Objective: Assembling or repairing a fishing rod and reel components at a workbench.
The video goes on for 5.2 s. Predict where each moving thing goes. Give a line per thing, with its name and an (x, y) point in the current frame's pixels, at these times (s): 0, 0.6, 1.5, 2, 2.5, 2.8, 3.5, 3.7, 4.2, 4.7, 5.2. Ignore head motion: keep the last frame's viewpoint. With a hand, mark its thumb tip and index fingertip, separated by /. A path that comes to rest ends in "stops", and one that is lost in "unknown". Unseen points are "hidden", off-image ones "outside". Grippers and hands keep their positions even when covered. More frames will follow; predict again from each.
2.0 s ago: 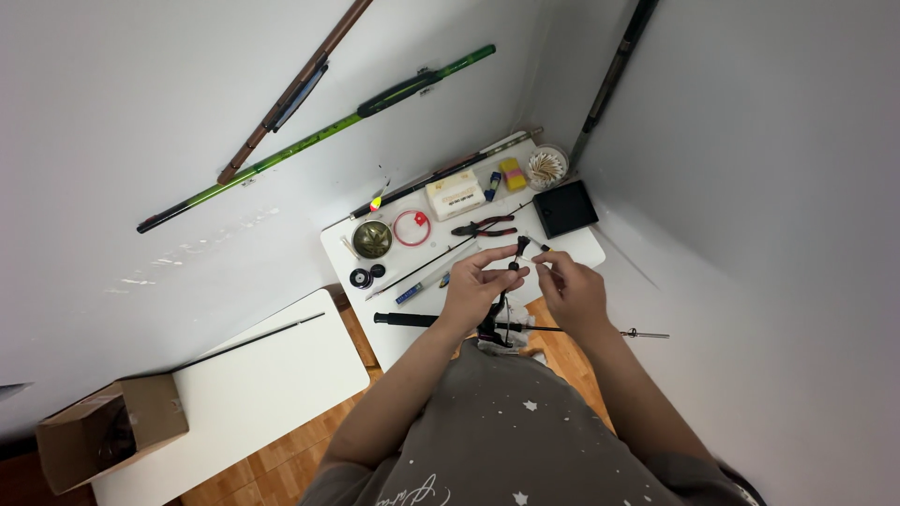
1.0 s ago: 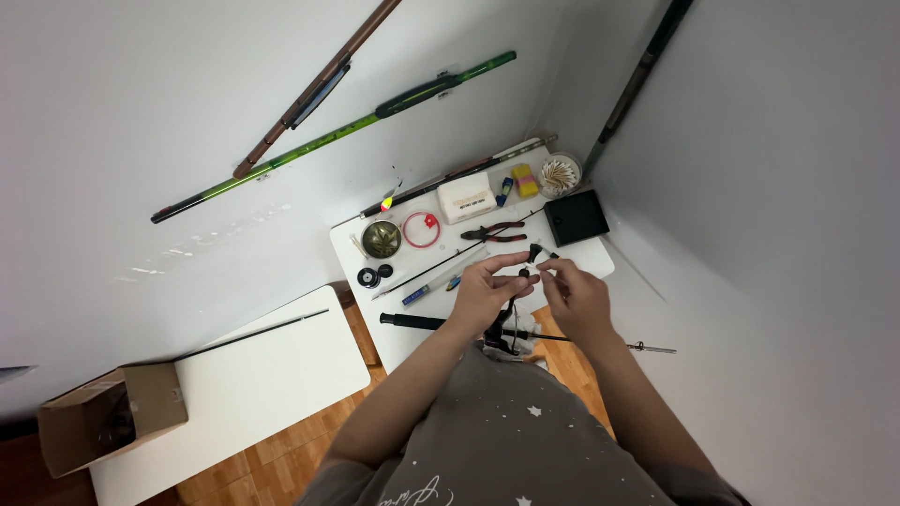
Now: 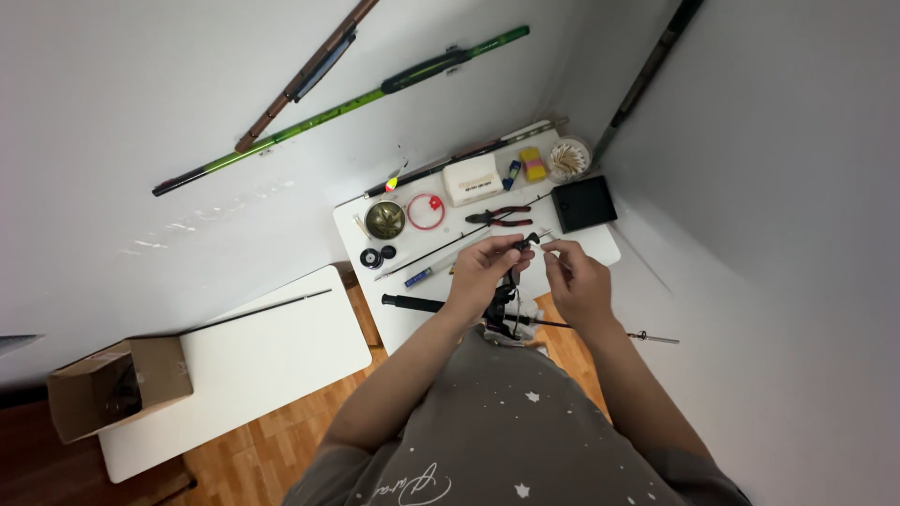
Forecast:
black reel crank handle: (522, 250) (518, 250) (512, 260) (504, 259) (493, 267) (463, 283) (458, 325) (462, 326) (466, 333) stops
cotton swab: (543, 250) (543, 242) (536, 247) (530, 249) (516, 250) (520, 243) (531, 246) (530, 244) (528, 238) (526, 231) (526, 231)
left hand: (515, 253)/(523, 240) (510, 249)/(525, 233) (509, 251)/(525, 254) (502, 254)/(515, 253) (489, 264)/(498, 260) (463, 290)/(466, 281) (468, 335)/(460, 311) (470, 338)/(462, 316) (474, 342)/(468, 318) stops
right hand: (548, 256)/(550, 247) (549, 253)/(551, 243) (545, 256)/(545, 250) (540, 258)/(541, 250) (528, 258)/(529, 253) (534, 253)/(530, 247) (533, 251)/(534, 247) (531, 242)/(535, 235) (532, 229)/(529, 229) (479, 283)/(472, 279) (480, 285)/(474, 285)

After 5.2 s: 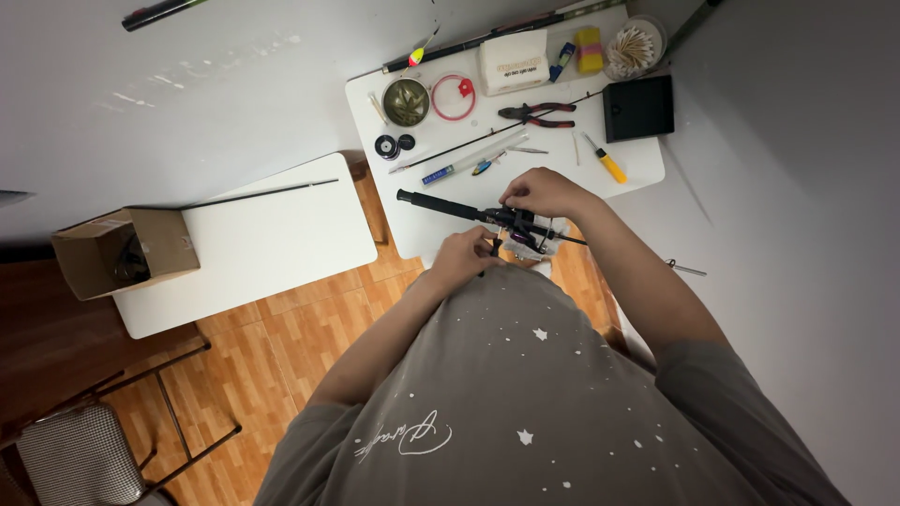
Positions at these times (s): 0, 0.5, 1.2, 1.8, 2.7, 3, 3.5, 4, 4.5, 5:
left hand: (502, 265)/(492, 241) (501, 263)/(493, 239) (498, 262)/(492, 239) (502, 261)/(495, 236) (499, 258)/(496, 231) (502, 257)/(493, 234) (502, 260)/(491, 237) (503, 257)/(496, 233) (505, 244)/(491, 234) (510, 245)/(497, 207)

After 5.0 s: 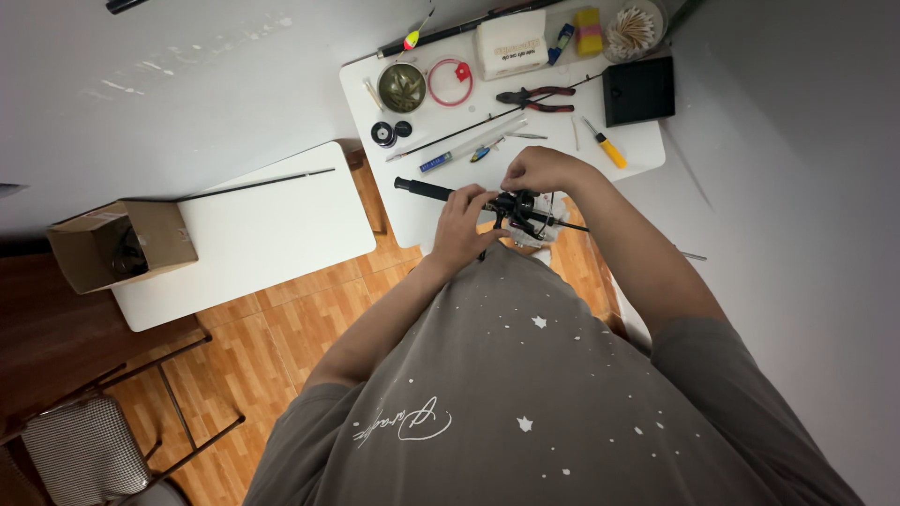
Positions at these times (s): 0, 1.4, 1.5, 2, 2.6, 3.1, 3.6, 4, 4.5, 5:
right hand: (505, 190)/(509, 188) (497, 185)/(520, 191) (496, 184)/(511, 186) (494, 181)/(512, 188) (496, 186)/(513, 187) (504, 186)/(506, 187) (493, 188)/(502, 186) (500, 188)/(513, 189) (486, 185)/(512, 192) (495, 192)/(504, 191)

